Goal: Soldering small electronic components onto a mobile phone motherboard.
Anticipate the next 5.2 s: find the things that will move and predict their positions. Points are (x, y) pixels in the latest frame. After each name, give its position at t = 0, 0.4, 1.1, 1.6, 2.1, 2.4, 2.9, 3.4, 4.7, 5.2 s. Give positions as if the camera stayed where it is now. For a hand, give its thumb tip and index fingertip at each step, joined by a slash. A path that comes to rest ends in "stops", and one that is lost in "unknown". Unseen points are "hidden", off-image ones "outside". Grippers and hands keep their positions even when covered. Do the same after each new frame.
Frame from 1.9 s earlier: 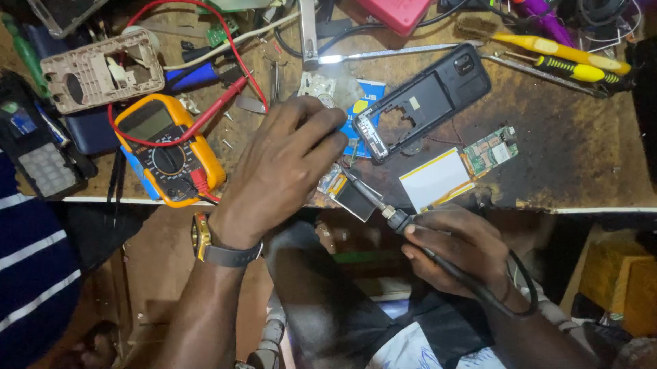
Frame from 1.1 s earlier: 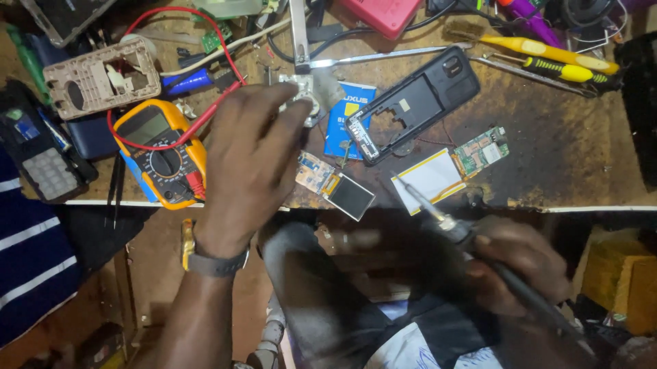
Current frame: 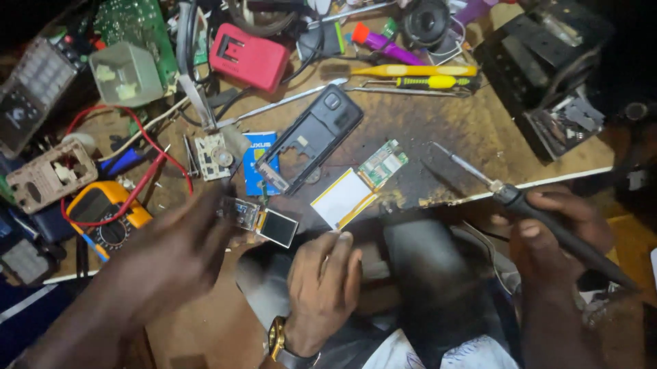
black-handled soldering iron: (532, 213) (509, 218) (462, 220) (438, 226) (434, 220) stops
left hand: (356, 255)/(349, 235) (357, 248)/(339, 234) (371, 223)/(351, 194) (378, 211)/(357, 174) (381, 211)/(356, 173) (380, 213)/(356, 172) (384, 212)/(356, 169) (379, 212)/(356, 169) stops
right hand: (526, 225)/(538, 199) (491, 231)/(513, 207) (444, 225)/(458, 210) (426, 235)/(435, 220) (425, 225)/(431, 219) (426, 227)/(432, 218) stops

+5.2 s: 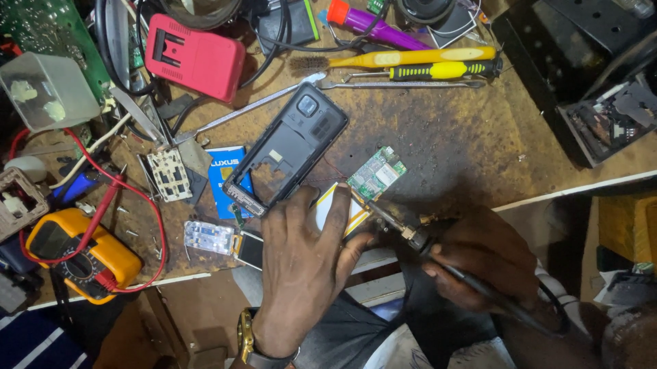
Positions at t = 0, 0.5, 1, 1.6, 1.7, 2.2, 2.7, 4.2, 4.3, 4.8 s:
black-handled soldering iron: (436, 253) (438, 254) (442, 256) (446, 261) (447, 262) (449, 265) stops
left hand: (368, 236)/(343, 187) (369, 237)/(344, 188) (369, 237)/(344, 187) (369, 238)/(344, 189) (368, 238)/(343, 189) (368, 239)/(341, 191) (366, 241)/(349, 204) (367, 242)/(354, 201) stops
right hand: (428, 265)/(435, 252) (431, 265)/(435, 256) (437, 265)/(441, 256) (435, 272)/(444, 260) (438, 273)/(444, 261) (440, 274)/(446, 262) (438, 273)/(447, 261) (442, 277)/(447, 263) stops

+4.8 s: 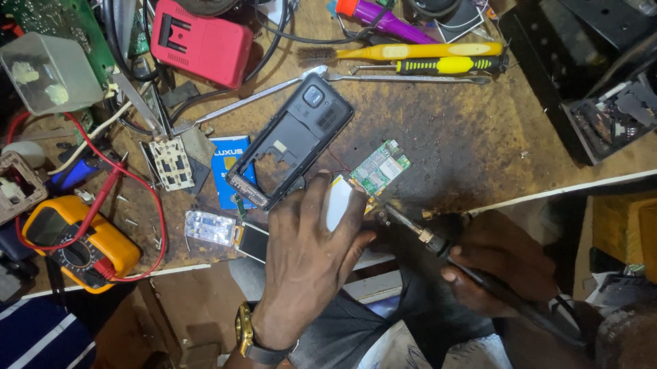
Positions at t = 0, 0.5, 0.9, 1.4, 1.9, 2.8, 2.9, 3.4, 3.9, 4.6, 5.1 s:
black-handled soldering iron: (455, 258) (472, 255) (496, 226) (499, 233) (490, 232) (467, 240) (470, 239) (468, 236) (464, 235) (464, 234) (459, 233)
left hand: (371, 233)/(360, 191) (369, 234)/(355, 201) (349, 245)/(335, 237) (378, 218)/(363, 210) (374, 214)/(352, 196) (358, 214)/(358, 192) (360, 214)/(358, 190) (356, 211)/(354, 188) (362, 213)/(354, 187) (362, 215)/(349, 182) (362, 215)/(347, 185)
right hand: (446, 270)/(454, 253) (464, 272)/(471, 246) (492, 237)/(512, 214) (498, 251)/(504, 227) (490, 251)/(490, 230) (459, 247)/(463, 237) (461, 244)/(466, 238) (461, 243)/(464, 234) (455, 243)/(461, 234) (455, 243)/(460, 231) (448, 241)/(454, 230)

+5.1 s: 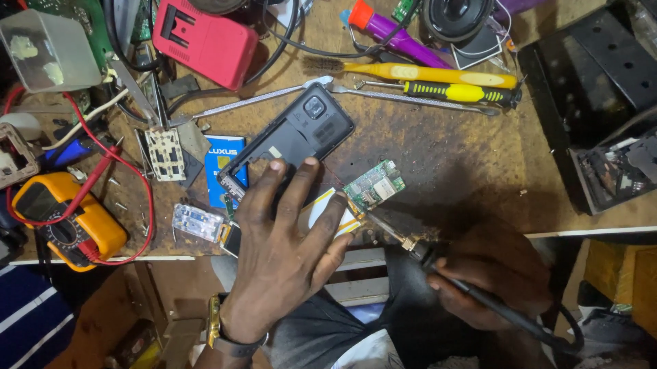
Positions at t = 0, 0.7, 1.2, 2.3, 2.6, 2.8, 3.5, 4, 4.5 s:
left hand: (348, 234)/(337, 202) (354, 235)/(336, 198) (355, 236)/(337, 199) (359, 239)/(338, 199) stops

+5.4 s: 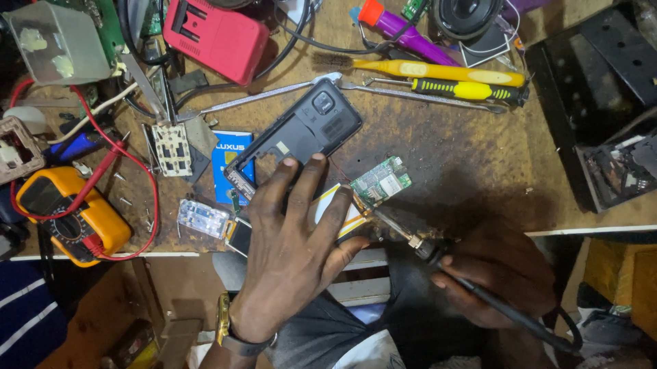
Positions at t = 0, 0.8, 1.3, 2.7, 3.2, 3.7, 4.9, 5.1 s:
right hand: (436, 271)/(442, 264) (441, 275)/(448, 267) (437, 271)/(447, 264) (441, 271)/(446, 268) (437, 270)/(447, 266) (443, 275)/(448, 267) (447, 276)/(449, 269) (447, 279)/(450, 270)

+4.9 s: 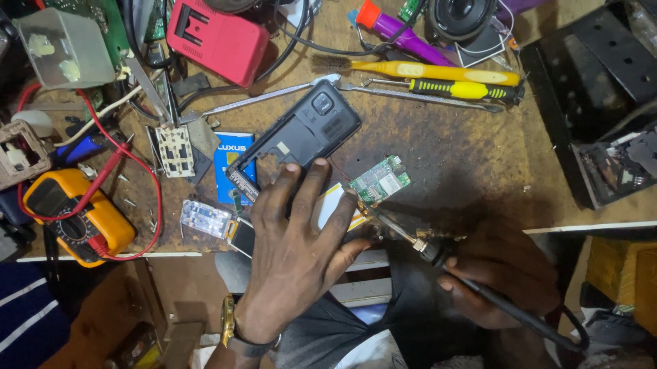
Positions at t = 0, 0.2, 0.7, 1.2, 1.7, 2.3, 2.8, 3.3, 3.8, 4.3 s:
left hand: (369, 243)/(348, 197) (370, 242)/(350, 200) (371, 241)/(350, 201) (371, 242)/(351, 200) (371, 243)/(350, 201) (372, 244)/(351, 201) (370, 245)/(347, 204) (373, 251)/(351, 214) stops
right hand: (445, 274)/(448, 267) (445, 277)/(449, 267) (447, 274)/(448, 268) (446, 275)/(449, 267) (445, 276)/(451, 268) (447, 277)/(451, 267) (455, 274)/(464, 271) (449, 273)/(456, 267) stops

